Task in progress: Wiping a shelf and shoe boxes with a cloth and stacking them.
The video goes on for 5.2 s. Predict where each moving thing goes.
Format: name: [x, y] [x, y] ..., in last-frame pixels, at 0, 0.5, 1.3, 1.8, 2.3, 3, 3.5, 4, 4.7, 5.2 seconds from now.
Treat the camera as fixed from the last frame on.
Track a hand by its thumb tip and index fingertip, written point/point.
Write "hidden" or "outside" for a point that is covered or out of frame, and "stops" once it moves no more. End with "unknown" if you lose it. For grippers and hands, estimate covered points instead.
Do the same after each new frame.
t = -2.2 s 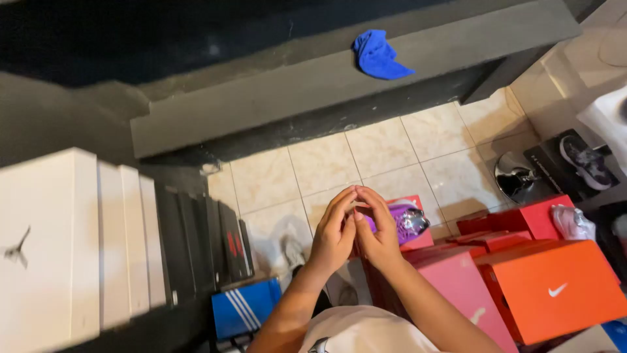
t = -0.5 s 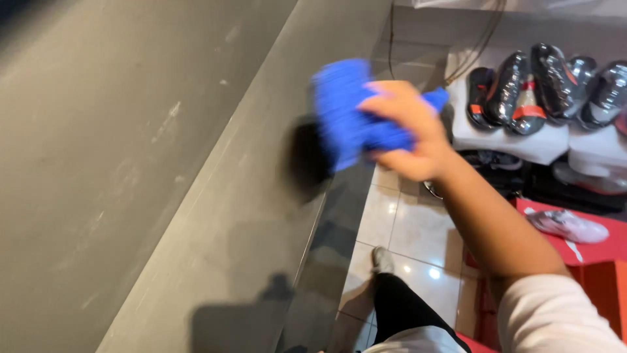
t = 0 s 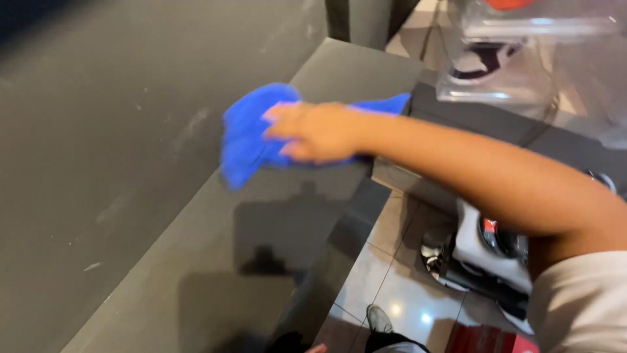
blue cloth: [272, 129] [198, 279] [220, 260] [288, 275] [141, 274] outside [289, 269] [435, 130] [366, 311] [384, 252]
right hand: [289, 151]/[270, 134] [246, 285]/[218, 281] [245, 314]/[228, 294] [333, 297]/[291, 277] [169, 347]/[114, 310] outside [324, 307]/[296, 289] [466, 127]/[473, 118] [379, 302]/[364, 284] [391, 237]/[396, 235]

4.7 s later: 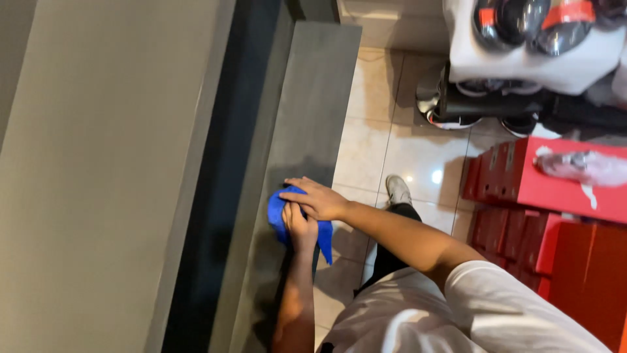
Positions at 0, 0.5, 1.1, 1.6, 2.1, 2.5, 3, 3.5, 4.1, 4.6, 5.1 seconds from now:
blue cloth: [294, 216] [294, 162] [273, 103] [261, 144] [259, 123] [263, 202] [257, 123] [260, 188] [261, 194] [245, 254] [237, 195]
left hand: [307, 204]/[299, 195] [310, 185]/[298, 170] [316, 188]/[296, 173] [290, 191]/[263, 182] [285, 208]/[267, 202] [271, 218]/[253, 209] [265, 220]/[252, 213] [264, 254]/[254, 252] [260, 277]/[244, 278] [248, 291]/[234, 293] [235, 291]/[213, 305]
right hand: [300, 202]/[282, 195] [296, 145]/[300, 141] [287, 106]/[271, 98] [276, 179]/[265, 171] [276, 130]/[260, 108] [282, 202]/[270, 195] [272, 137]/[260, 123] [276, 191]/[260, 183] [278, 193]/[263, 182] [267, 246]/[245, 243] [257, 201]/[242, 189]

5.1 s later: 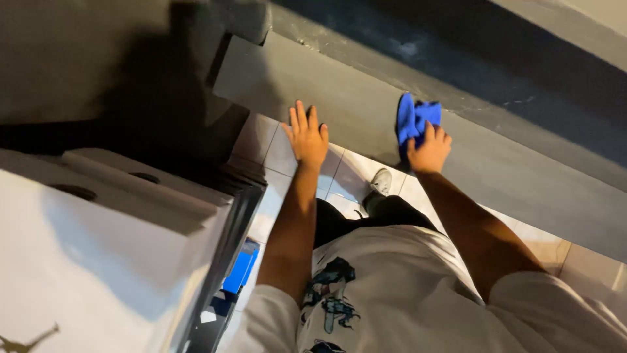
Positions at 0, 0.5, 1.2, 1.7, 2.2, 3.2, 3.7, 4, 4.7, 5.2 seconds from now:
blue cloth: [416, 120] [269, 83] [500, 245] [406, 270] outside outside outside outside outside outside
left hand: [324, 129]/[314, 110] [337, 181]/[340, 170] [400, 213]/[412, 206] [414, 262]/[420, 249] outside/[376, 352] outside outside outside outside outside
right hand: [410, 141]/[423, 124] [282, 105]/[274, 86] [492, 247]/[508, 249] [388, 280]/[409, 260] outside/[362, 345] outside outside outside outside outside

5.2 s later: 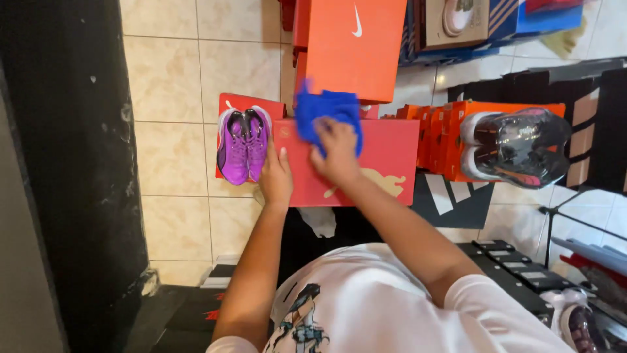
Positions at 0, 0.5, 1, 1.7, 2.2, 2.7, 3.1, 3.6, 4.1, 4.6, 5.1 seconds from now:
blue cloth: [328, 116] [391, 115] [329, 125] [335, 134] [286, 121] [424, 138] [415, 214] [381, 212] [437, 204] [516, 161] [343, 243]
red Puma shoe box: [345, 162] [345, 165] [348, 166] [349, 161] [349, 158] [339, 146] [343, 151] [374, 148] [356, 158] [349, 192] [356, 187]
left hand: [283, 152]/[270, 136] [292, 152]/[273, 137] [297, 153]/[270, 138] [297, 152]/[273, 135] [297, 155]/[276, 137] [291, 143]/[272, 131] [303, 146]/[285, 131] [325, 148]/[305, 133] [316, 140]/[292, 132] [273, 278]/[271, 278] [274, 277]/[271, 284]
right hand: [314, 153]/[315, 133] [372, 137]/[377, 114] [319, 127]/[327, 123] [336, 168]/[330, 137] [278, 136]/[276, 117] [412, 145]/[411, 147] [414, 197]/[411, 201] [405, 197]/[397, 196] [428, 201]/[431, 184] [504, 173]/[500, 154] [357, 262]/[341, 254]

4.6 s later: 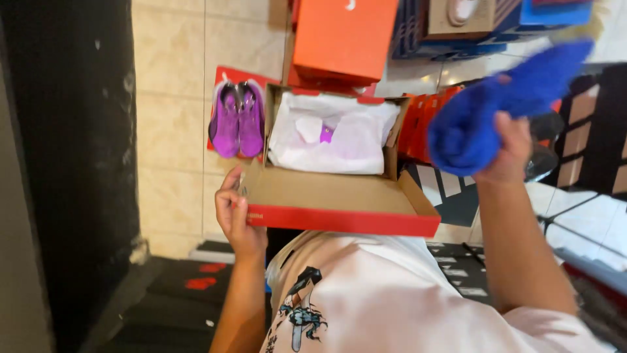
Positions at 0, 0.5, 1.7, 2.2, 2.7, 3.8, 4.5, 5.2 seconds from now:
blue cloth: [495, 113] [320, 189] [567, 120] [394, 123] [413, 125] [231, 136] [181, 138] [180, 156]
red Puma shoe box: [335, 157] [326, 157] [349, 140] [337, 136] [340, 148] [154, 178] [108, 181] [138, 168]
left hand: [244, 200]/[242, 202] [246, 207]/[242, 216] [263, 131]/[255, 115] [291, 113]/[280, 118] [295, 144]/[273, 142] [48, 197]/[45, 175] [23, 226]/[38, 214] [110, 181]/[119, 181]
right hand: [482, 124]/[481, 108] [332, 208]/[317, 200] [584, 139]/[583, 137] [392, 140]/[405, 110] [402, 137]/[404, 130] [215, 159]/[236, 159] [162, 157]/[185, 159] [166, 165]/[181, 163]

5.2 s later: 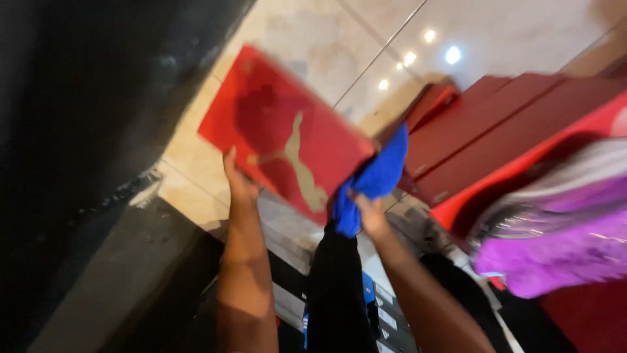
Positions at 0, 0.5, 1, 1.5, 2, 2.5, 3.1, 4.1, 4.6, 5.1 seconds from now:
blue cloth: [370, 181] [358, 130] [340, 107] [338, 157] outside outside outside outside outside outside
red Puma shoe box: [286, 135] [299, 90] [286, 69] [290, 27] [300, 40] stops
red Puma shoe box: [615, 312] [615, 312] [615, 312] [615, 312] [615, 312] outside outside outside outside outside
left hand: [230, 142]/[239, 133] [261, 95]/[264, 91] [281, 86]/[260, 81] [311, 126]/[313, 111] outside outside outside outside outside outside
right hand: [344, 188]/[355, 179] [339, 134]/[351, 126] [327, 111]/[341, 105] [326, 171]/[360, 144] outside outside outside outside outside outside

